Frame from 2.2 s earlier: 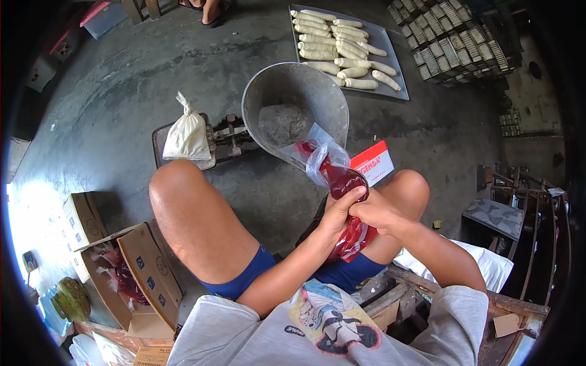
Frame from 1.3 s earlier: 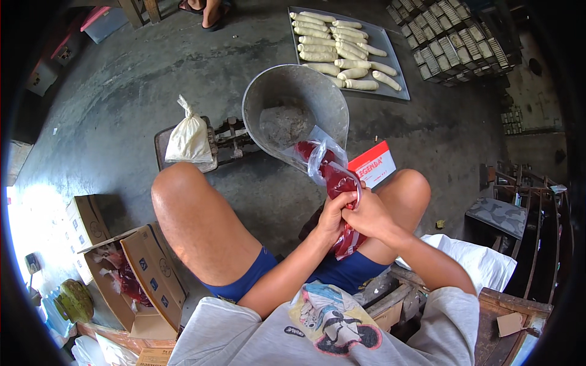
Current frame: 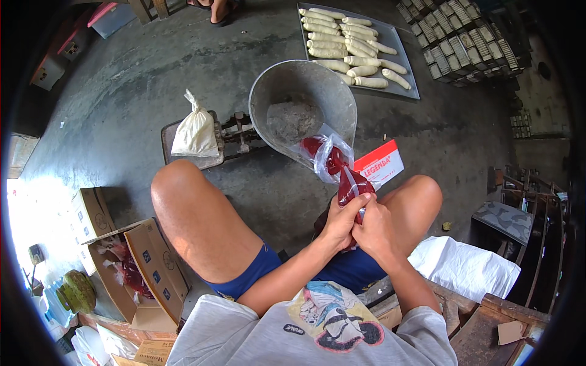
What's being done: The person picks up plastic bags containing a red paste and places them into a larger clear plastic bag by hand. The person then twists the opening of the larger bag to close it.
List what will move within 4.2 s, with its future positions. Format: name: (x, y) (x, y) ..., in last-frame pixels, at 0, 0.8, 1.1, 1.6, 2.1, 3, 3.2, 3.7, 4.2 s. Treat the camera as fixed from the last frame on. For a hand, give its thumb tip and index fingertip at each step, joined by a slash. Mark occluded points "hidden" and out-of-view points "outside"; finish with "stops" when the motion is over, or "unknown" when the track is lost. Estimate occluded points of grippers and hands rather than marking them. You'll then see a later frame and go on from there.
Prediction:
large bag of red paste: (353, 197) (362, 201) (362, 205) (350, 194) (355, 193) (358, 205) (359, 204) (351, 191) (352, 192)
left hand: (368, 196)/(367, 189) (302, 193)/(290, 159) (323, 194)/(305, 164) (369, 196)/(365, 187) (377, 196)/(371, 186) (318, 188)/(301, 159) (334, 192)/(321, 166) (368, 189)/(366, 186) (365, 186)/(368, 186)
right hand: (353, 217)/(364, 202) (363, 207)/(376, 187) (360, 208)/(370, 189) (349, 214)/(349, 204) (350, 214)/(353, 205) (355, 211)/(362, 197) (356, 208)/(362, 194) (349, 211)/(354, 196) (349, 215)/(356, 196)

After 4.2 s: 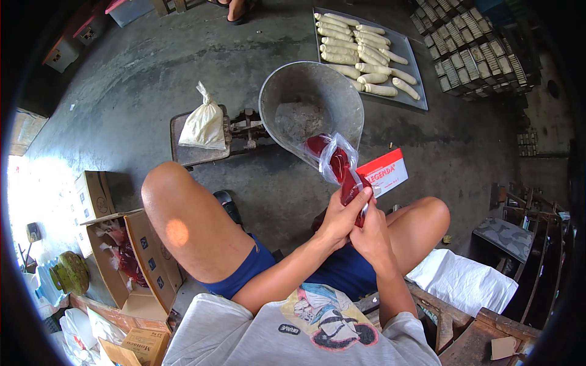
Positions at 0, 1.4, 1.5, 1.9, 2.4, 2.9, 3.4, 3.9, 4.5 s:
large bag of red paste: (354, 194) (364, 205) (366, 216) (326, 224) (271, 191) (272, 191) (276, 190) (277, 192) (320, 256)
left hand: (368, 188)/(371, 189) (376, 232)/(368, 202) (355, 267)/(357, 224) (305, 240)/(314, 219) (260, 209)/(258, 200) (264, 201)/(258, 200) (269, 209)/(258, 206) (272, 209)/(258, 204) (316, 146)/(310, 143)
right hand: (349, 216)/(358, 199) (349, 222)/(359, 200) (344, 231)/(359, 203) (300, 242)/(307, 204) (279, 209)/(280, 197) (276, 209)/(273, 193) (281, 214)/(279, 191) (287, 212)/(292, 189) (350, 144)/(344, 137)

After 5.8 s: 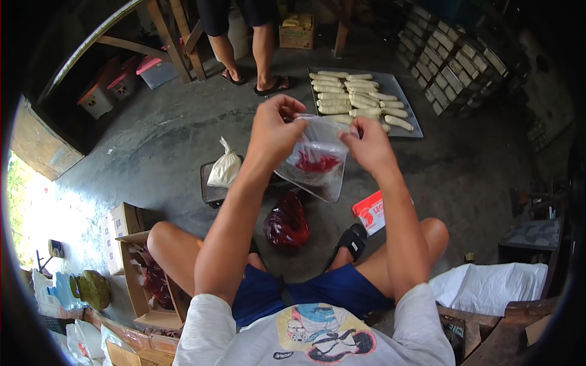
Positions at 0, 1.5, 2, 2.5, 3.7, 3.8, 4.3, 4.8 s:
small clear bag with red paste: (316, 157) (301, 194) (326, 216) (403, 209) (321, 210) (335, 212) (299, 239) (240, 193)
left hand: (301, 122)/(298, 118) (290, 263)/(317, 222) (326, 256)/(330, 251) (362, 261)/(370, 240) (325, 258)/(325, 254) (324, 259)/(329, 255) (291, 246)/(291, 236) (271, 198)/(285, 209)
right hand: (346, 132)/(358, 135) (282, 219)/(270, 216) (298, 249)/(293, 238) (408, 215)/(379, 245) (286, 251)/(293, 242) (316, 212)/(321, 236) (314, 239)/(320, 233) (291, 211)/(284, 224)

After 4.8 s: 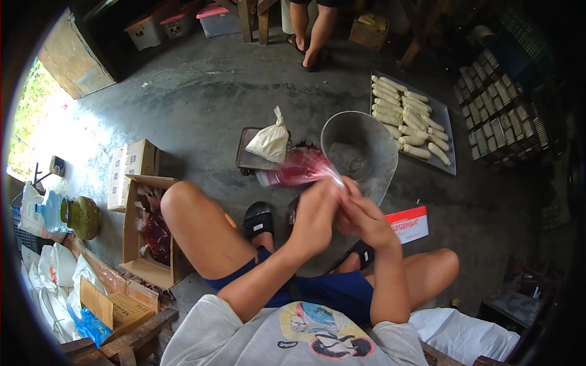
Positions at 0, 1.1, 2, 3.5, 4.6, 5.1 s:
small clear bag with red paste: (302, 170) (317, 161) (361, 205) (137, 216) hidden hidden
empty clear plastic bag: hidden hidden hidden hidden (375, 228) (396, 234)
left hand: (335, 187)/(344, 202) (331, 177)/(325, 170) (359, 192)/(366, 176) (125, 216)/(105, 209) (247, 173)/(248, 165) (381, 254)/(384, 236)
right hand: (345, 205)/(332, 216) (341, 179)/(343, 173) (363, 180)/(373, 181) (457, 175)/(450, 164) (382, 234)/(384, 233) (419, 233)/(408, 231)

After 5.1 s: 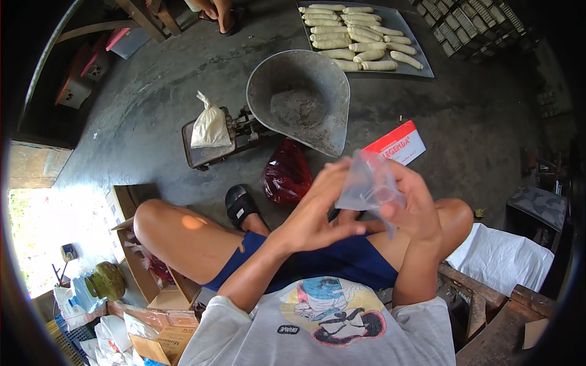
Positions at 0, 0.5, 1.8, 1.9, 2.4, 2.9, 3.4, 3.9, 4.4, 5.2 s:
empty clear plastic bag: (368, 185) (316, 200) (273, 150) (275, 158) (284, 194) (276, 142) (267, 143) (275, 168) (282, 146) (327, 140)
left hand: (357, 215)/(355, 190) (266, 188)/(263, 189) (247, 175)/(240, 179) (257, 183)/(249, 174) (238, 208)/(255, 235) (255, 161)/(235, 162) (232, 157)/(236, 154) (269, 197)/(258, 178) (268, 179)/(263, 161) (329, 106)/(321, 109)
right hand: (398, 176)/(383, 177) (381, 154)/(366, 162) (308, 158)/(316, 153) (308, 159)/(315, 153) (352, 203)/(339, 217) (310, 172)/(318, 155) (315, 153)/(315, 146) (318, 188)/(319, 170) (306, 157)/(312, 138) (348, 150)/(338, 141)

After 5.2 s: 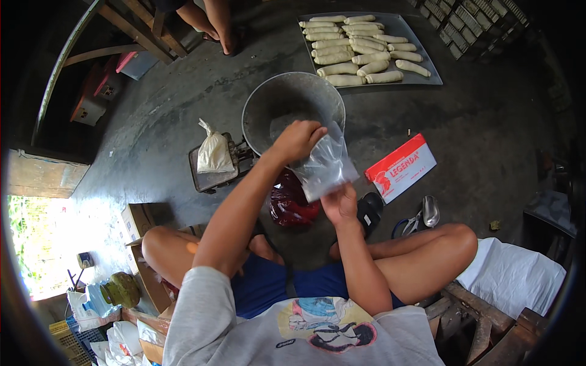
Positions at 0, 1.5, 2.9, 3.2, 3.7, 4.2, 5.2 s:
large bag of red paste: (292, 201) (332, 252) (281, 245) (254, 216) (293, 244) (418, 294) (365, 235)
empty clear plastic bag: (325, 165) (327, 151) stops
left hand: (324, 130)/(317, 133) (295, 329)/(323, 237) (253, 349)/(268, 292) (254, 323)/(245, 227) (315, 343)/(257, 248) outside/(395, 257) (345, 213)/(372, 195)
right hand: (346, 175)/(337, 165) (348, 267)/(327, 221) (270, 277)/(260, 240) (279, 281)/(269, 251) (304, 315)/(295, 224) (378, 362)/(414, 279) (345, 240)/(352, 206)

